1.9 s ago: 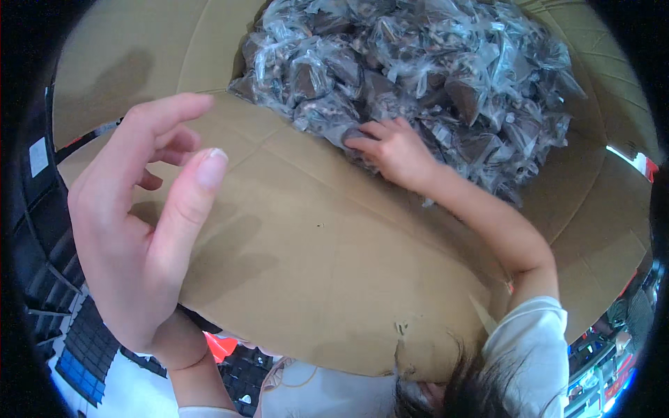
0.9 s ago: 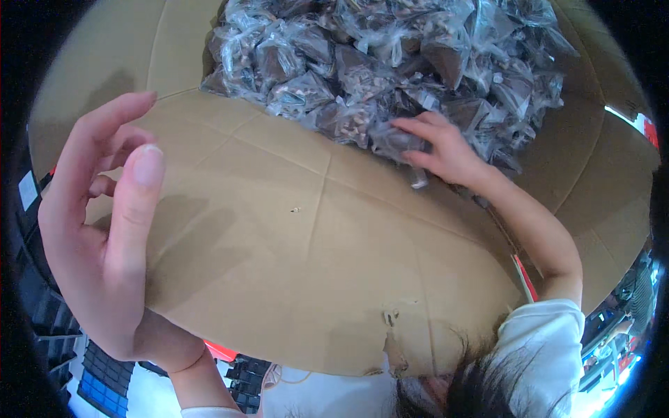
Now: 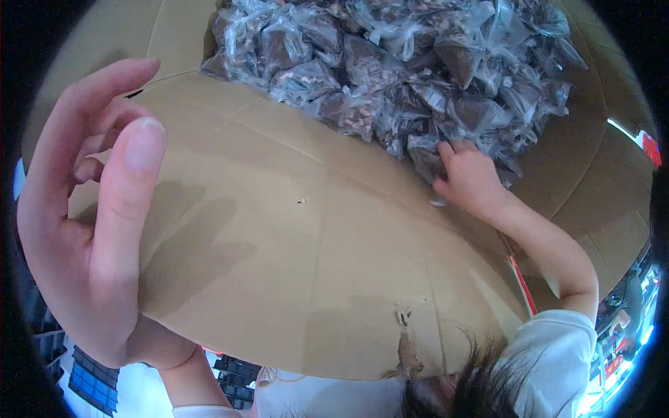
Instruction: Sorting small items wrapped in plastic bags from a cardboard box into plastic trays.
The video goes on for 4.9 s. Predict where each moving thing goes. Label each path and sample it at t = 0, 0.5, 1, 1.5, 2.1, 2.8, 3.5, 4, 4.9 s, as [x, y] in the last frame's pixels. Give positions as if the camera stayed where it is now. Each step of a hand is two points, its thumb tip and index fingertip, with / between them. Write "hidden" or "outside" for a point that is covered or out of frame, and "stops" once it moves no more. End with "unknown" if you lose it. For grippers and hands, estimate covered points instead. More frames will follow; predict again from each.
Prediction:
clear bag of brown parts: [429, 159] [401, 137] [413, 145] [410, 140] [415, 138] [452, 165] [413, 142] [409, 131] [404, 142]
left hand: [119, 123]/[137, 77] [97, 154]/[119, 104] [92, 151]/[106, 99] [93, 141]/[111, 96] [80, 152]/[95, 100] [85, 139]/[96, 91] [91, 100]/[104, 58] [97, 136]/[100, 87] [109, 156]/[107, 102]
right hand: [443, 184]/[447, 150] [399, 157]/[393, 151] [432, 141]/[430, 136] [406, 151]/[408, 134] [412, 133]/[403, 120] [464, 184]/[459, 150] [418, 155]/[427, 122] [417, 133]/[411, 115] [424, 153]/[417, 125]

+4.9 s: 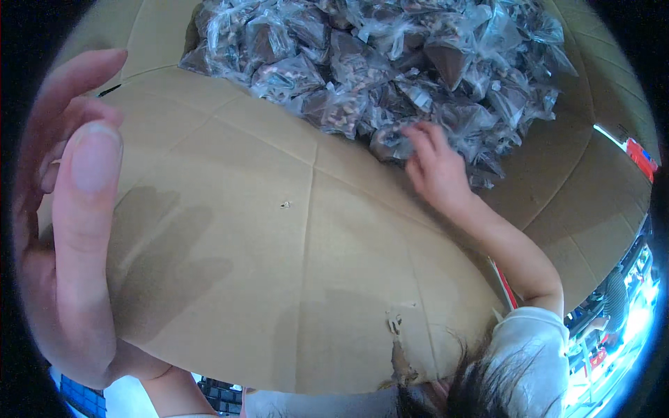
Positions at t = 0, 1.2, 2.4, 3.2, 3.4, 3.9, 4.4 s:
clear bag of brown parts: [392, 143] [402, 134] [402, 134] hidden hidden hidden hidden
left hand: [95, 125]/[101, 68] [99, 130]/[112, 72] [428, 55]/[470, 76] [438, 185]/[460, 199] [436, 183]/[453, 201] [481, 159]/[503, 146] [472, 156]/[493, 152]
right hand: [411, 155]/[406, 127] [466, 151]/[482, 150] [595, 263]/[612, 258] [587, 256]/[594, 241] [589, 263]/[596, 247] [582, 257]/[589, 248] [536, 320]/[558, 297]

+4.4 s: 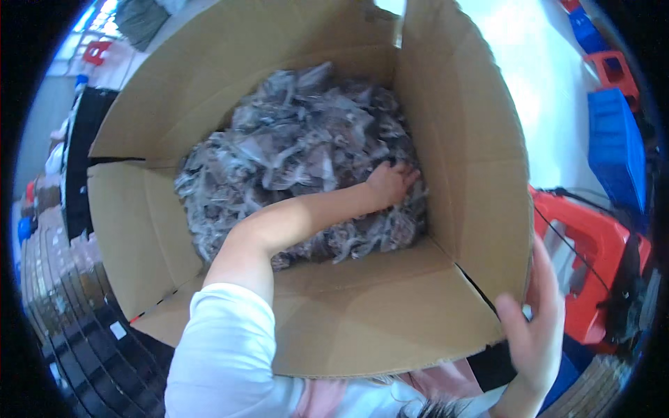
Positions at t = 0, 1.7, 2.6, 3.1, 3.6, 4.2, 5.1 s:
clear bag of brown parts: hidden [358, 96] [366, 96] [390, 110] [395, 101] [387, 113] [387, 113]
left hand: [403, 194]/[416, 171] [399, 131]/[404, 107] [363, 90]/[361, 100] [396, 132]/[402, 106] [397, 111]/[398, 97] [363, 92]/[363, 78] [393, 174]/[411, 153]
right hand: [512, 294]/[531, 234] [512, 301]/[521, 267] [505, 300]/[519, 267] [505, 302]/[520, 268] [515, 301]/[520, 271] stops

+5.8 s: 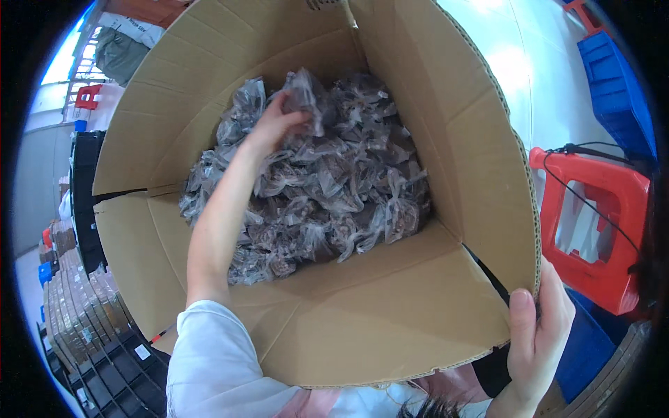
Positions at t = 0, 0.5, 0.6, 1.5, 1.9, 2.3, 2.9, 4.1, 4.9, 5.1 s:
clear bag of brown parts: [305, 101] [397, 212] [404, 220] [420, 195] [419, 198] [426, 192] [426, 204] stops
left hand: [309, 115]/[302, 93] [372, 202]/[400, 188] [386, 206]/[411, 194] [418, 216]/[433, 202] [405, 210]/[410, 181] [423, 213]/[435, 201] [428, 219]/[427, 194] [357, 160]/[352, 132] [344, 169]/[352, 143] [342, 171]/[352, 151]
right hand: [523, 289]/[531, 251] [529, 286]/[532, 248] [531, 287]/[531, 250] [534, 285]/[533, 252] [534, 286]/[534, 255] [541, 283]/[539, 251] [537, 283]/[541, 254] [536, 287]/[539, 258] [544, 287]/[545, 254] [546, 287]/[547, 256]

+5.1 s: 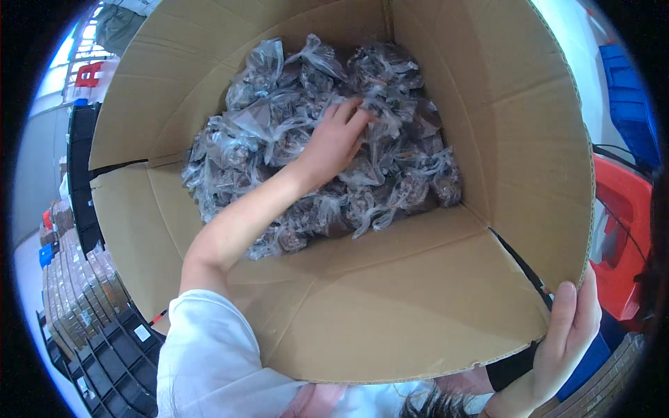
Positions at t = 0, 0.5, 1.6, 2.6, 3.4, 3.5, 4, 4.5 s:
clear bag of brown parts: hidden hidden hidden [224, 137] [203, 149] [204, 148] [201, 150] [191, 155]
left hand: [362, 141]/[375, 120] [425, 192]/[428, 156] [340, 221]/[349, 181] [230, 156]/[215, 136] [214, 156]/[193, 145] [216, 155]/[198, 140] [217, 154]/[197, 147] [197, 152]/[195, 146]
right hand: [576, 282]/[576, 251] [578, 281]/[580, 254] [576, 280]/[581, 250] [583, 248]/[579, 213] [560, 216]/[556, 196] [559, 214]/[555, 197] [571, 218]/[563, 206] [591, 242]/[576, 227]

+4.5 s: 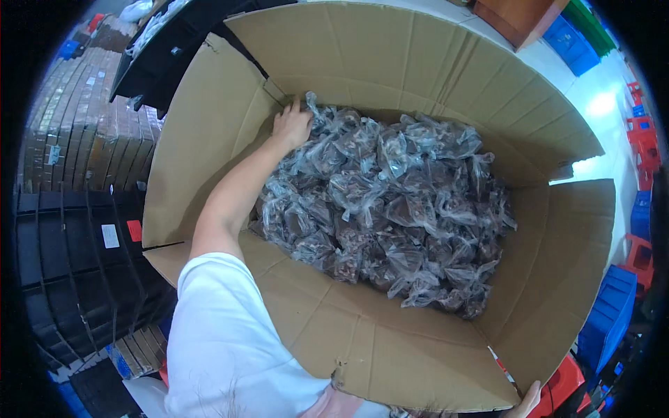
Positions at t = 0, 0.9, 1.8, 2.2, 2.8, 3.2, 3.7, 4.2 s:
left hand: [311, 119]/[311, 112] [351, 158]/[380, 149] [316, 220]/[336, 195] [333, 197]/[361, 183] [326, 224]/[336, 193] [370, 218]/[369, 191] [364, 221]/[366, 192] [382, 223]/[381, 198]
right hand: [543, 378]/[534, 370] [540, 390]/[538, 383] [532, 388]/[539, 378] [536, 386]/[535, 378] stops

